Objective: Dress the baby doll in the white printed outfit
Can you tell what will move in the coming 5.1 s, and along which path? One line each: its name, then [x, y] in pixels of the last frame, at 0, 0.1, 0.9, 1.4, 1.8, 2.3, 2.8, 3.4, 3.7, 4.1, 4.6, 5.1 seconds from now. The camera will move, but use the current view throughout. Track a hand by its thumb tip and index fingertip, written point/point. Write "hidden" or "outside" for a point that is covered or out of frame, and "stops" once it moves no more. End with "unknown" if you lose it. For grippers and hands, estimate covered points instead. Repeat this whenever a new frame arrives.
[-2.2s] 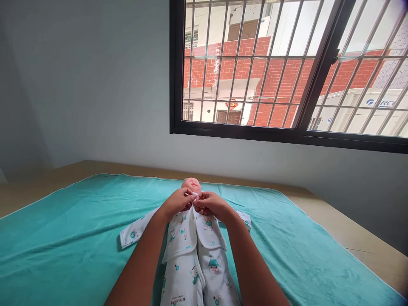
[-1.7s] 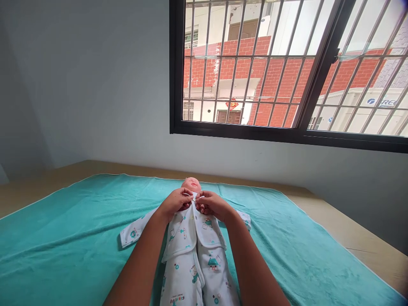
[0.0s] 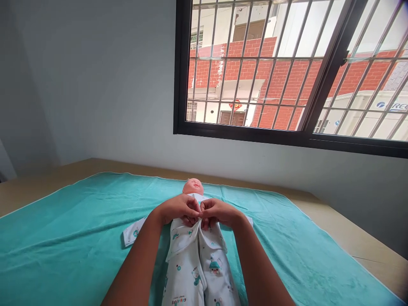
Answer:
left hand: [201, 216]/[200, 215] [201, 216]/[200, 213] [203, 217]/[202, 212] [204, 219]/[203, 213] [205, 215]/[199, 211] [203, 209]/[200, 206] [206, 213]/[203, 208] [203, 212]/[201, 205] [200, 207]/[201, 200] [201, 207]/[199, 204] [200, 207]/[198, 201] [200, 212]/[203, 210]
right hand: [199, 215]/[204, 215] [199, 217]/[204, 213] [202, 215]/[200, 211] [202, 214]/[202, 211] [204, 214]/[201, 209] [196, 212]/[197, 206] [201, 220]/[196, 209] [199, 216]/[195, 205] [198, 219]/[197, 205] [197, 223]/[196, 208] [199, 216]/[198, 211] [198, 216]/[199, 214]

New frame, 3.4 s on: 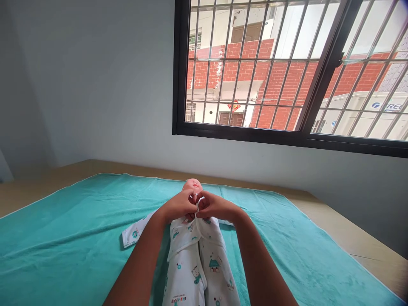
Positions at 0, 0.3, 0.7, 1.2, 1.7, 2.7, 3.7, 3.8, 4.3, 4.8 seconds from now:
right hand: [198, 217]/[195, 206] [197, 220]/[196, 206] [197, 224]/[195, 209] [199, 217]/[197, 212] [198, 217]/[198, 215] [198, 217]/[204, 213] [199, 213]/[203, 217] [200, 214]/[202, 218] [201, 214]/[201, 217] [200, 211]/[201, 213]

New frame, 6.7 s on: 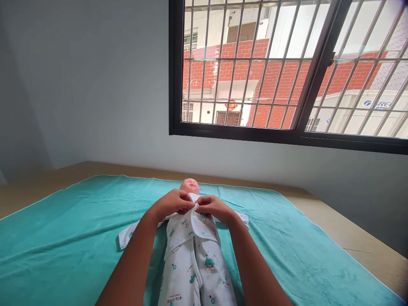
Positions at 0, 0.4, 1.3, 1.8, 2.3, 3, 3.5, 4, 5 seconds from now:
left hand: [196, 206]/[191, 209] [195, 207]/[194, 209] [192, 206]/[188, 209] [182, 204]/[183, 205] [139, 222]/[140, 220] [135, 227]/[137, 224] [139, 223]/[140, 221] [170, 246]/[172, 252] [168, 272]/[163, 271]
right hand: [195, 210]/[196, 211] [195, 206]/[199, 210] [195, 207]/[198, 209] [198, 195]/[197, 196] [236, 219]/[233, 214] [246, 216]/[245, 213] [238, 219]/[238, 218] [216, 241]/[216, 249] [213, 263]/[212, 259]

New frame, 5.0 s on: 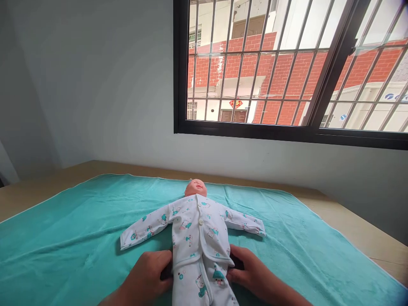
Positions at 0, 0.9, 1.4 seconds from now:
left hand: [177, 279]/[171, 277] [162, 275]/[153, 280] unknown
right hand: [226, 272]/[224, 267] [216, 258]/[210, 251] [227, 272]/[226, 279]

